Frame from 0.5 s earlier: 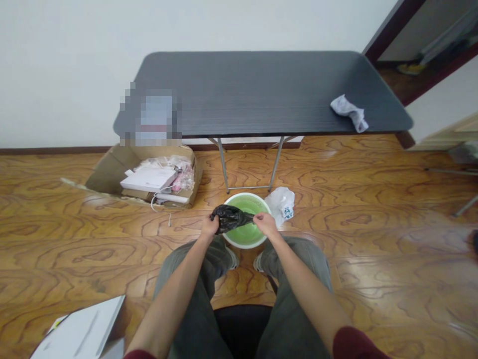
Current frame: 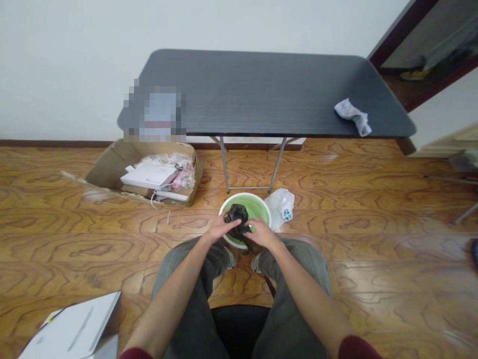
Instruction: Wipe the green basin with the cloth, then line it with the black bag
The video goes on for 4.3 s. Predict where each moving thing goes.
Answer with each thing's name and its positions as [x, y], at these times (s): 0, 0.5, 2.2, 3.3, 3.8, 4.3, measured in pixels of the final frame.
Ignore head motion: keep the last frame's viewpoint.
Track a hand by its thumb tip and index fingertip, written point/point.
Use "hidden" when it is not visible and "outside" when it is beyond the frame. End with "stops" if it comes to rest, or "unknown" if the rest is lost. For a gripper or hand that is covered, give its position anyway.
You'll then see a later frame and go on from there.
black plastic bag: [238, 220] [244, 218] [245, 227] [244, 220] stops
left hand: [240, 220]/[234, 211] [212, 216]/[205, 209] unknown
right hand: [246, 233]/[243, 221] [275, 220]/[278, 208] [264, 224]/[264, 226] [263, 197]/[264, 202] [264, 201]/[266, 206] [266, 200]/[262, 197]

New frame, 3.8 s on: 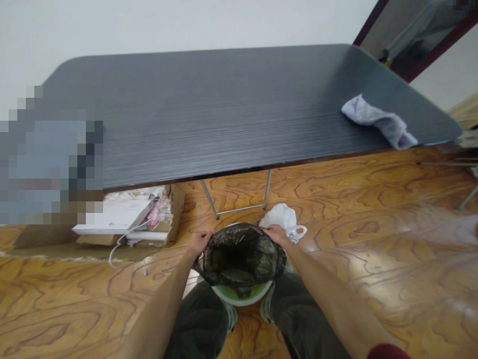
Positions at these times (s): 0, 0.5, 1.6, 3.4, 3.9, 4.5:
left hand: [214, 230]/[213, 241] [220, 231]/[218, 228] [224, 228]/[224, 230] [214, 279]/[212, 289] unknown
right hand: [261, 228]/[264, 233] [264, 227]/[259, 223] [252, 222]/[254, 226] unknown

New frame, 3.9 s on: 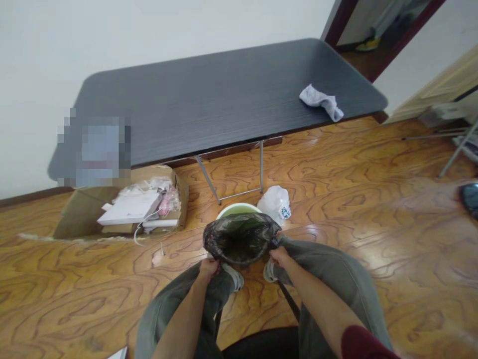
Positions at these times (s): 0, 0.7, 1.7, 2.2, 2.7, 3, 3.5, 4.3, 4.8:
black plastic bag: [240, 239] [241, 235] [241, 240] [242, 240] [241, 265] [245, 299] [282, 312] [270, 311] [251, 309]
green basin with white rim: [240, 232] [240, 232] [240, 232] [242, 239] [241, 269] [245, 309] outside outside [252, 326]
right hand: [265, 250]/[267, 253] [270, 223]/[273, 219] [264, 219]/[261, 220] unknown

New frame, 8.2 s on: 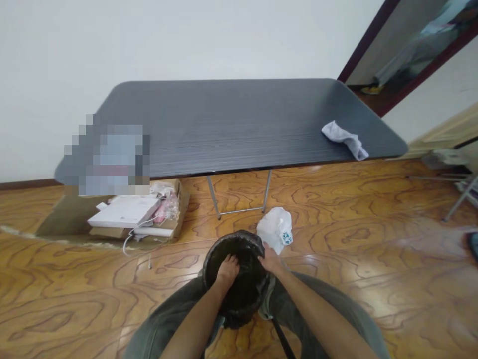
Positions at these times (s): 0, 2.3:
right hand: [261, 256]/[259, 248] [273, 262]/[276, 261]

